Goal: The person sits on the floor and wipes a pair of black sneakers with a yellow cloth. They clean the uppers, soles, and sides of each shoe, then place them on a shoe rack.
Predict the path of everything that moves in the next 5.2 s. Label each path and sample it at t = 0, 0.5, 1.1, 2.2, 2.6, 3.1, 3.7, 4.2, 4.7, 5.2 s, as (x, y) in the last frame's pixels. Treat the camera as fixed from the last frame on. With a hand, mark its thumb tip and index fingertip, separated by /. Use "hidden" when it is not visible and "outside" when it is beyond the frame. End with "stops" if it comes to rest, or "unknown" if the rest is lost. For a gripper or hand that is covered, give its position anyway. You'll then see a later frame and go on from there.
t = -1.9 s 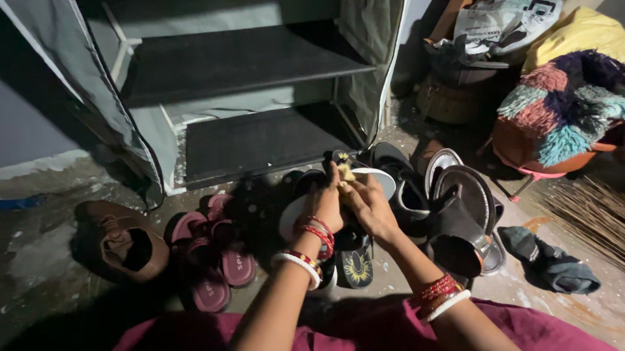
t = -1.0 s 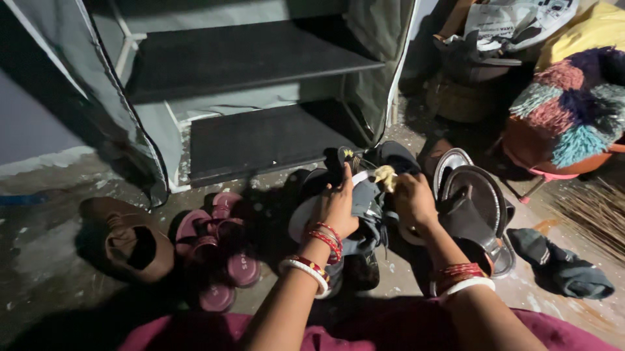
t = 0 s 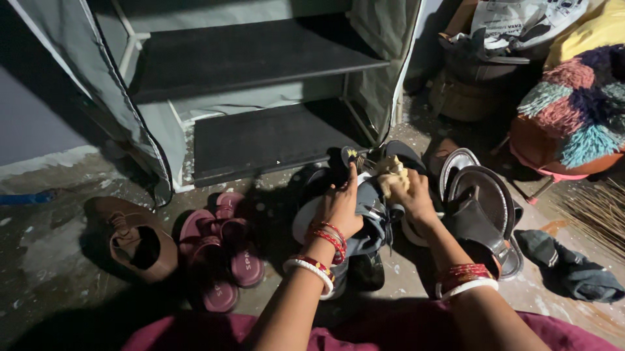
dark gray sneaker with white sole: (361, 209) (359, 203) (357, 205) (357, 213) (359, 214) (355, 207) (353, 199) (341, 199) (338, 179) (362, 196)
yellow cloth: (393, 175) (406, 173) (382, 169) (366, 176) (368, 173) (392, 181) (401, 165) (418, 160) (428, 169) (387, 153)
left hand: (354, 214)/(350, 160) (351, 217)/(348, 160) (349, 214)/(347, 158) (351, 214)/(347, 160) (352, 214)/(346, 160) (348, 201)/(347, 159) (384, 218)/(373, 180) (380, 200)/(355, 188) (338, 206)/(318, 199) (382, 196)/(354, 203)
right hand: (394, 183)/(399, 171) (403, 185)/(409, 174) (383, 189)/(386, 170) (387, 182)/(385, 170) (388, 190)/(381, 174) (390, 210)/(394, 201) (414, 172)/(404, 157) (438, 140)/(425, 137) (439, 165)/(425, 154) (405, 183)/(400, 163)

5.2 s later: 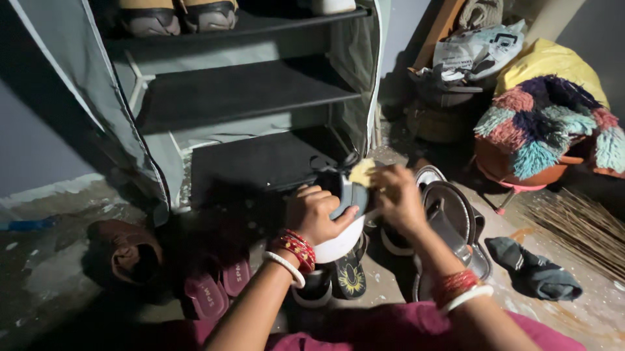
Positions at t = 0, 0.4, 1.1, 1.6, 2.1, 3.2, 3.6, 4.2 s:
dark gray sneaker with white sole: (340, 210) (358, 216) (360, 219) (371, 214) (358, 213) (356, 222) (347, 220) (341, 223)
yellow cloth: (363, 173) (372, 177) (353, 195) (375, 190) (362, 181) (353, 199) (393, 204) (364, 199)
left hand: (357, 209)/(333, 216) (367, 226)/(337, 225) (336, 199)/(348, 200) (350, 186)/(356, 184) (344, 173)/(345, 176) (359, 187)/(353, 181) (331, 182)/(330, 187) (323, 184)/(321, 190)
right hand: (380, 198)/(375, 181) (402, 192)/(400, 175) (376, 187)/(366, 186) (389, 188)/(389, 178) (368, 189)/(369, 176) (376, 199)/(370, 175) (386, 204)/(379, 203) (366, 203)/(361, 201)

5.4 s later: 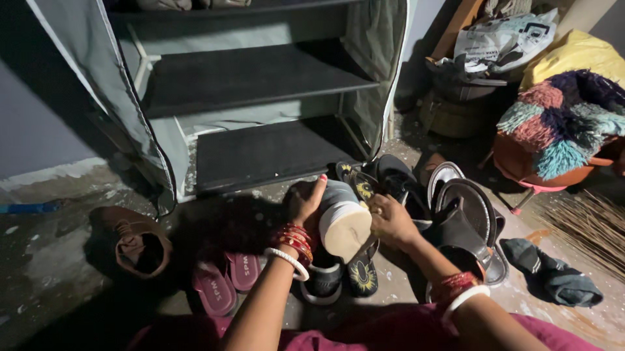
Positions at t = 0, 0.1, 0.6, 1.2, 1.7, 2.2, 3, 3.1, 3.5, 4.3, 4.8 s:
dark gray sneaker with white sole: (341, 216) (346, 216) (374, 219) (373, 222) (406, 209) (375, 237) (380, 229) (379, 230) (384, 195) stops
yellow cloth: (369, 207) (383, 209) (371, 183) (416, 171) (451, 162) (415, 191) (429, 169) (428, 171) (428, 158) (448, 161) (437, 148)
left hand: (325, 177)/(325, 186) (326, 177)/(321, 188) (359, 175)/(362, 181) (376, 189)/(363, 161) (424, 209)/(420, 188) (394, 196)/(366, 179) (373, 211)/(366, 178) (360, 228)/(353, 203) (372, 198)/(380, 183) (379, 200)/(387, 187) (361, 198)/(379, 177)
right hand: (369, 210)/(363, 202) (376, 203)/(374, 199) (373, 190)/(381, 174) (375, 204)/(375, 193) (475, 149)/(465, 149) (420, 175)/(413, 175) (429, 172)/(426, 159) (427, 173)/(426, 158) (425, 172)/(429, 152) (457, 176)/(449, 155) (448, 168)/(436, 141)

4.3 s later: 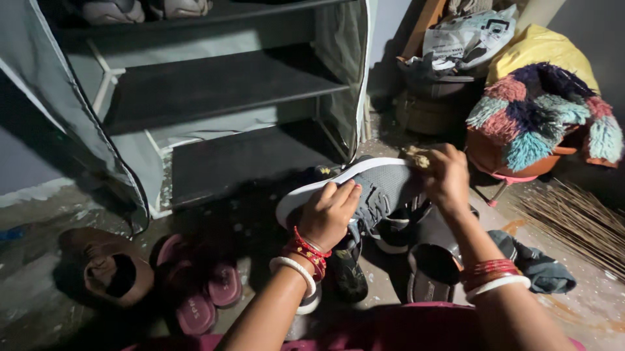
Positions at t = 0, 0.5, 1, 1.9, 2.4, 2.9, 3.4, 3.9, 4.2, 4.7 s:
dark gray sneaker with white sole: (359, 193) (356, 195) (354, 186) (358, 201) (354, 190) (357, 186) (362, 202) (362, 196) (347, 191) (340, 211)
yellow cloth: (416, 158) (403, 146) (383, 145) (383, 149) (403, 144) (380, 153) (380, 160) (408, 144) (386, 169) (372, 185)
left hand: (350, 202)/(357, 188) (332, 201)/(349, 179) (318, 196)/(328, 170) (335, 201)/(350, 181) (323, 188)/(326, 175) (332, 180)/(332, 177) (342, 171)/(323, 155) (363, 169)/(354, 168) (321, 153)/(330, 162) (319, 171)/(327, 177)
right hand: (425, 172)/(417, 152) (415, 165)/(401, 140) (399, 171)/(393, 142) (399, 165)/(394, 149) (417, 160)/(410, 142) (373, 168)/(386, 143) (378, 184)/(379, 156) (392, 156)/(392, 151) (371, 171)/(369, 173) (371, 190)/(363, 175)

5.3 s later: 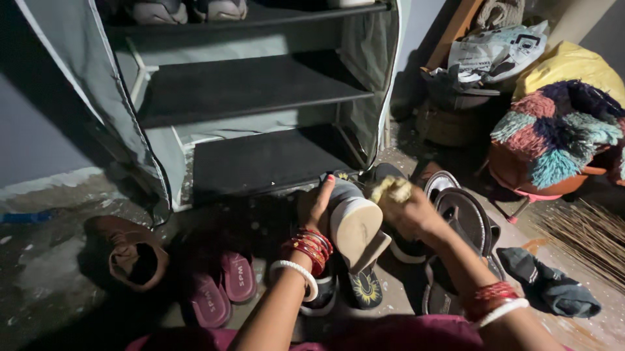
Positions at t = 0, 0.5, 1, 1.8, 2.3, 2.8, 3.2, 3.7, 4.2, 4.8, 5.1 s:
dark gray sneaker with white sole: (353, 219) (374, 217) (391, 220) (377, 227) (374, 223) (375, 224) (372, 233) (370, 228) (367, 222) (377, 215) (377, 231)
yellow cloth: (391, 193) (407, 182) (408, 172) (389, 188) (400, 179) (401, 181) (395, 184) (386, 189) (390, 178) (436, 161) (394, 166)
left hand: (328, 181)/(341, 191) (359, 181)/(358, 188) (377, 188)/(372, 199) (376, 191)/(373, 186) (354, 183)/(353, 195) (359, 178)/(357, 194) (369, 196)/(369, 191) (351, 186)/(351, 200) (346, 181)/(346, 199) (358, 171)/(350, 179) (362, 180)/(347, 181)
right hand: (386, 201)/(382, 190) (403, 182)/(398, 174) (412, 186)/(414, 153) (414, 193)/(406, 179) (413, 189)/(406, 176) (406, 191)/(400, 177) (378, 212)/(372, 205) (385, 197)/(381, 177) (387, 186)/(383, 183) (439, 159)/(438, 145) (377, 197)/(377, 179)

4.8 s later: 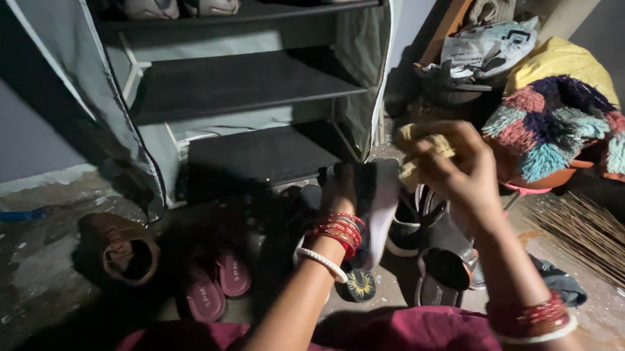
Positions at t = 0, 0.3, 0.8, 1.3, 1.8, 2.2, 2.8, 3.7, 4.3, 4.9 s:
dark gray sneaker with white sole: (369, 210) (370, 225) (367, 220) (354, 204) (386, 220) (408, 225) (363, 215) (375, 219) (379, 219) (370, 199)
yellow cloth: (424, 154) (384, 160) (375, 164) (394, 174) (414, 170) (435, 188) (422, 185) (420, 191) (404, 184) (421, 163)
left hand: (350, 166)/(342, 175) (354, 175)/(340, 177) (354, 180)/(343, 184) (328, 176)/(314, 179) (392, 190)/(386, 193) (400, 244)/(401, 230) (362, 215)/(349, 192) (362, 234)/(364, 203) (361, 230)/(367, 207) (354, 208)/(372, 191)
right hand: (427, 152)/(426, 139) (368, 191)/(367, 174) (374, 192)/(379, 170) (384, 196)/(390, 176) (410, 167)/(418, 157) (432, 175)/(427, 176) (422, 175)/(424, 168) (415, 195)/(418, 183) (403, 198)/(405, 179) (431, 175)/(420, 151)

